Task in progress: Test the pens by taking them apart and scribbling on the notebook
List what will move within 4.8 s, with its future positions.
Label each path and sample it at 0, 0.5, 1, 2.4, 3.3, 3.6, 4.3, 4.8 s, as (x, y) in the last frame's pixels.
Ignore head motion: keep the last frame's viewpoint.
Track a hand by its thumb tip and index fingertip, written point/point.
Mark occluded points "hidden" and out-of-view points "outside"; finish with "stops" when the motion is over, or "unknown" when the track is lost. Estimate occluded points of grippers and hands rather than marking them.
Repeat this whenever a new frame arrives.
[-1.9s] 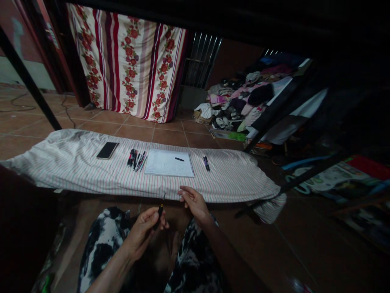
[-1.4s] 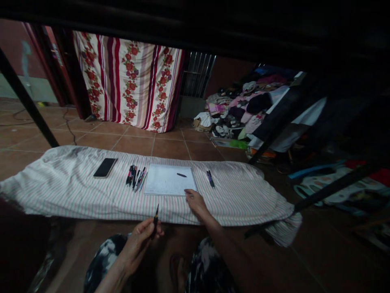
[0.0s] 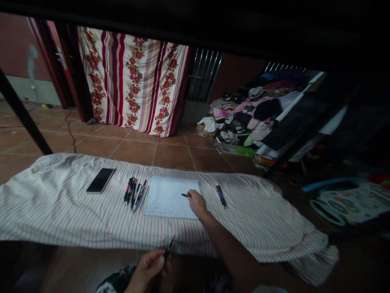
black pen: (168, 251) (166, 259) (162, 270) outside outside outside outside outside
black pen front barrel: (186, 195) (188, 201) (196, 217) outside outside outside outside outside
left hand: (164, 257)/(169, 267) (164, 263)/(170, 268) (162, 279)/(166, 277) outside outside outside outside outside
right hand: (190, 198)/(187, 197) (193, 206)/(190, 202) (199, 223)/(198, 214) (235, 292)/(223, 278) outside/(213, 291) outside outside outside

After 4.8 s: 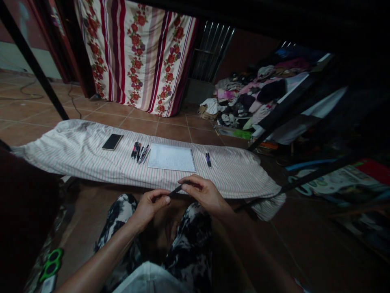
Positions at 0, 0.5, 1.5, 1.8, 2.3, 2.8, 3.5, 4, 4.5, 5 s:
black pen: (172, 193) (173, 196) (170, 202) (169, 200) (171, 195) stops
black pen front barrel: (179, 189) (179, 195) (180, 198) (176, 195) (175, 190) (177, 186) stops
left hand: (171, 200)/(172, 195) (171, 201)/(173, 197) (174, 204)/(177, 202) (170, 202)/(172, 201) (171, 201)/(172, 200) (169, 201)/(170, 199) (170, 201)/(171, 199) stops
right hand: (182, 186)/(178, 184) (183, 193)/(179, 190) (180, 190)/(181, 192) (179, 193)/(178, 192) (176, 186)/(179, 184) (177, 188)/(174, 182) (176, 190)/(172, 183) (174, 192)/(176, 187) (175, 191)/(172, 186) (175, 189)/(173, 185)

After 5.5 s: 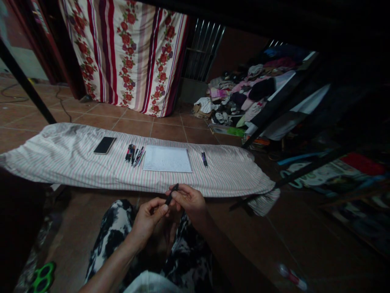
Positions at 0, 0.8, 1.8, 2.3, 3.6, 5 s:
black pen: (169, 198) (169, 197) (168, 202) (167, 205) (162, 192) (166, 193)
left hand: (170, 206)/(172, 207) (170, 205)/(171, 207) (171, 206)/(172, 208) (170, 207)/(172, 211) (164, 191)/(168, 190) (169, 193)/(172, 198)
right hand: (172, 192)/(170, 190) (173, 190)/(169, 186) (173, 192)/(169, 186) (173, 191)/(168, 181) (167, 224)/(167, 188) unknown

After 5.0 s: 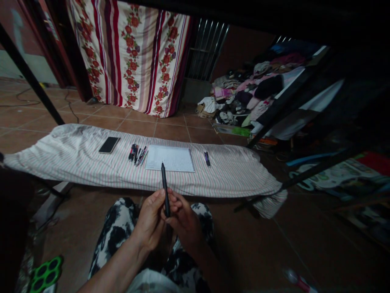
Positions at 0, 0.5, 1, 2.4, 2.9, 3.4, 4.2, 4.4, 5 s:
black pen: (166, 190) (167, 193) (169, 189) (199, 181) (199, 159) (185, 146) (166, 144) (164, 145) (161, 147)
left hand: (169, 190)/(171, 195) (171, 191)/(173, 196) (174, 192)/(176, 189) (193, 186)/(193, 185) (177, 163)/(179, 161) (166, 157)/(169, 156) (160, 158)/(160, 154) (158, 160)/(159, 156) (157, 162)/(160, 157)

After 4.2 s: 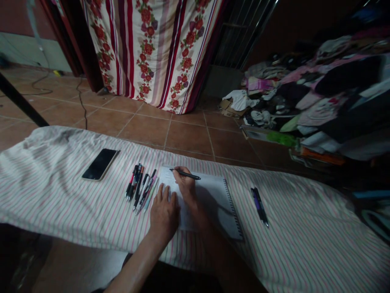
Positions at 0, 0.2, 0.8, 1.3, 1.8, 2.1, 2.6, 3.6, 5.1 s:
black pen: (186, 174) (183, 174) (177, 178) (176, 178) (177, 178) (182, 177) (190, 180) (277, 206) (264, 207)
left hand: (175, 205)/(176, 194) (173, 206)/(174, 195) (170, 208)/(175, 195) (170, 208)/(175, 197) (171, 208)/(175, 198) (171, 208)/(173, 198) (172, 210)/(174, 198) (175, 214)/(175, 203) (173, 214)/(174, 204)
right hand: (175, 170)/(175, 170) (171, 171)/(171, 171) (167, 176)/(167, 178) (167, 177)/(166, 178) (168, 177)/(167, 177) (172, 174)/(172, 175) (177, 176)/(178, 173) (271, 218)/(270, 215) (266, 210)/(263, 207)

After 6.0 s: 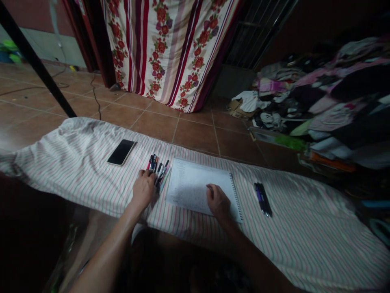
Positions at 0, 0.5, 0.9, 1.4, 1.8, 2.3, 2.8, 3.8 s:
black and clear pen: (152, 165) (152, 165) (152, 165) (151, 167) (148, 169) (162, 162) (175, 175) (183, 181)
left hand: (153, 180)/(156, 178) (147, 182)/(150, 179) (148, 182)/(150, 179) (150, 178)/(148, 178) (145, 174)/(145, 177) (162, 174)/(162, 173) (190, 183)/(186, 179) (194, 182)/(195, 179)
right hand: (210, 189)/(208, 187) (210, 190)/(208, 186) (211, 190)/(208, 187) (211, 190)/(208, 187) (211, 190)/(208, 187) (211, 190)/(208, 186) (209, 190)/(206, 185) (202, 177)/(200, 181)

